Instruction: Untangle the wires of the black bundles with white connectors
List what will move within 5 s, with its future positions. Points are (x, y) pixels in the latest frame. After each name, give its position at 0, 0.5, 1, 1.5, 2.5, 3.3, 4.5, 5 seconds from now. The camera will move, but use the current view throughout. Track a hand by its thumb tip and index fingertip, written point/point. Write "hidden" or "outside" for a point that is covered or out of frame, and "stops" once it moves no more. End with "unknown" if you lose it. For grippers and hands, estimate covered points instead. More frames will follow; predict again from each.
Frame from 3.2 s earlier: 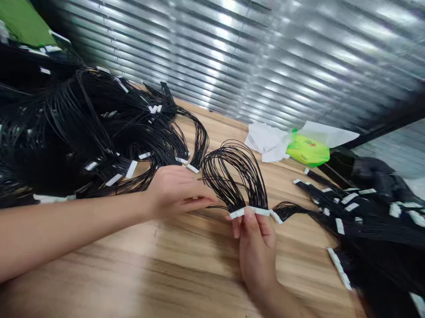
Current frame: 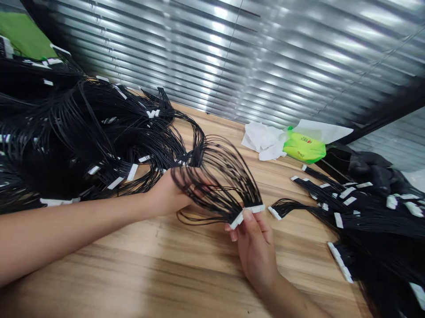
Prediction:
black wire bundle with white connectors: (221, 184) (236, 173) (229, 177) (236, 175) (219, 186) (221, 182) (211, 193) (200, 210)
right hand: (244, 209)/(233, 219) (251, 198)/(243, 209) (241, 201)/(233, 208) (253, 201)/(247, 209) (239, 218)/(228, 231) (242, 206)/(233, 218) (234, 225)/(223, 234) (233, 219)/(225, 232)

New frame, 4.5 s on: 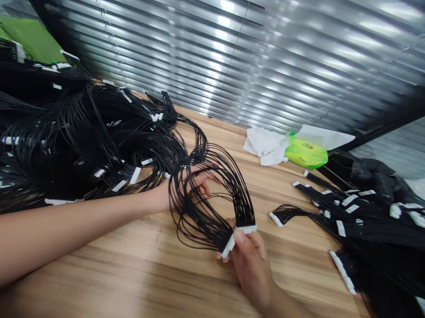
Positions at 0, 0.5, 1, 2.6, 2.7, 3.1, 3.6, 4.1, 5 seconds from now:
black wire bundle with white connectors: (212, 198) (201, 215) (206, 199) (197, 207) (197, 208) (200, 204) (227, 185) (237, 180) (235, 180)
left hand: (209, 175)/(220, 167) (213, 183)/(220, 182) (212, 187)/(218, 188) (222, 197)/(220, 197) (222, 198)/(221, 199) (218, 196)/(215, 201) (212, 195)/(217, 191) (212, 198)/(216, 188) (213, 203)/(226, 202)
right hand: (235, 231)/(224, 240) (235, 225)/(226, 238) (233, 220)/(227, 236) (225, 223)/(215, 237) (225, 224)/(215, 237) (227, 225)/(215, 229) (248, 210)/(240, 216) (254, 206)/(250, 215) (250, 205)/(241, 213)

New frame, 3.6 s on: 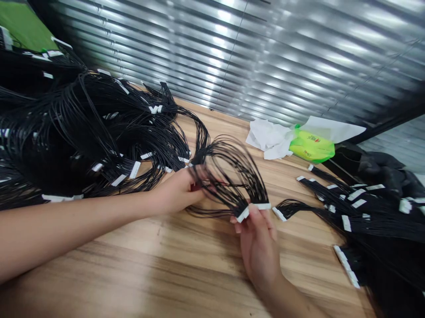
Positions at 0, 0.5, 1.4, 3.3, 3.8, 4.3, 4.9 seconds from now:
black wire bundle with white connectors: (229, 179) (240, 174) (238, 175) (238, 182) (213, 202) (220, 192) (196, 209)
left hand: (214, 189)/(219, 185) (214, 192)/(218, 183) (214, 198)/(228, 197) (211, 176)/(214, 180) (216, 187)/(218, 186) (215, 186)/(217, 188) (215, 192)/(221, 194)
right hand: (251, 205)/(242, 211) (257, 201)/(253, 210) (253, 200)/(243, 208) (266, 206)/(260, 228) (250, 218)/(239, 228) (252, 214)/(243, 220) (233, 223)/(219, 226)

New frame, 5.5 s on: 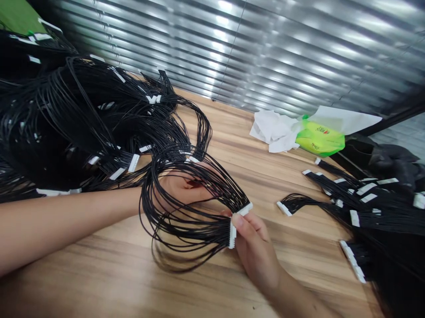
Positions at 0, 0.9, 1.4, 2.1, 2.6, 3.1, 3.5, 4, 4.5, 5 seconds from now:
black wire bundle with white connectors: (193, 210) (184, 220) (194, 210) (193, 209) (222, 188) (248, 166) (250, 166) (253, 164) (255, 162) (256, 163)
right hand: (234, 215)/(217, 220) (227, 217)/(211, 232) (236, 216)/(218, 220) (233, 219)/(215, 222) (249, 211)/(233, 212) (271, 196)/(261, 200) (273, 194)/(264, 200) (277, 192)/(268, 202) (276, 189)/(270, 203) (277, 188)/(272, 198)

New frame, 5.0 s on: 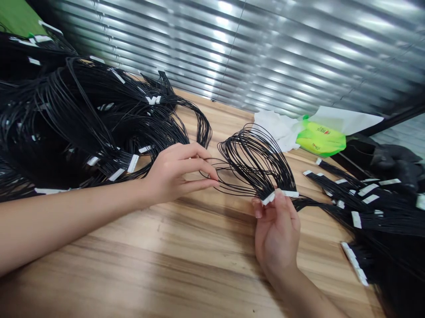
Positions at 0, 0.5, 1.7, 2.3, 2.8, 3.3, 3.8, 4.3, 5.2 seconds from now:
black wire bundle with white connectors: (256, 163) (256, 164) (244, 167) (239, 170) (237, 172) (237, 172) (237, 171) (238, 172) (233, 173)
left hand: (217, 183)/(217, 176) (216, 179)/(211, 184) (217, 188)/(225, 187) (219, 193)/(221, 190) (216, 189)/(223, 191) (220, 195)/(218, 191) (220, 192)/(216, 190) (218, 194)/(218, 192) (197, 164)/(201, 177)
right hand: (278, 189)/(272, 199) (277, 191)/(269, 202) (261, 194)/(250, 199) (255, 196)/(243, 198) (253, 196)/(241, 202) (252, 196)/(241, 202) (252, 195)/(241, 199) (252, 195)/(243, 200) (268, 192)/(261, 210)

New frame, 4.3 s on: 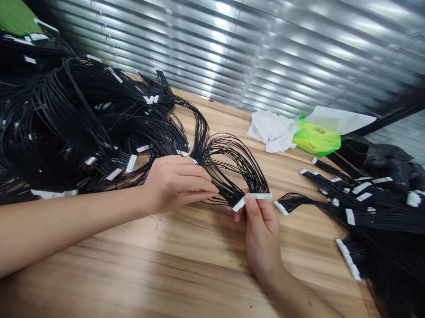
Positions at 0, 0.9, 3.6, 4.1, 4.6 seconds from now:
black wire bundle with white connectors: (234, 171) (230, 172) (200, 197) (194, 203) (192, 204)
left hand: (215, 193)/(216, 191) (194, 163)/(199, 176) (209, 182)/(212, 182) (212, 174)/(216, 179) (210, 179)/(214, 183)
right hand: (248, 194)/(239, 198) (263, 190)/(257, 208) (234, 211)/(219, 213) (236, 208)/(219, 217) (232, 211)/(216, 217)

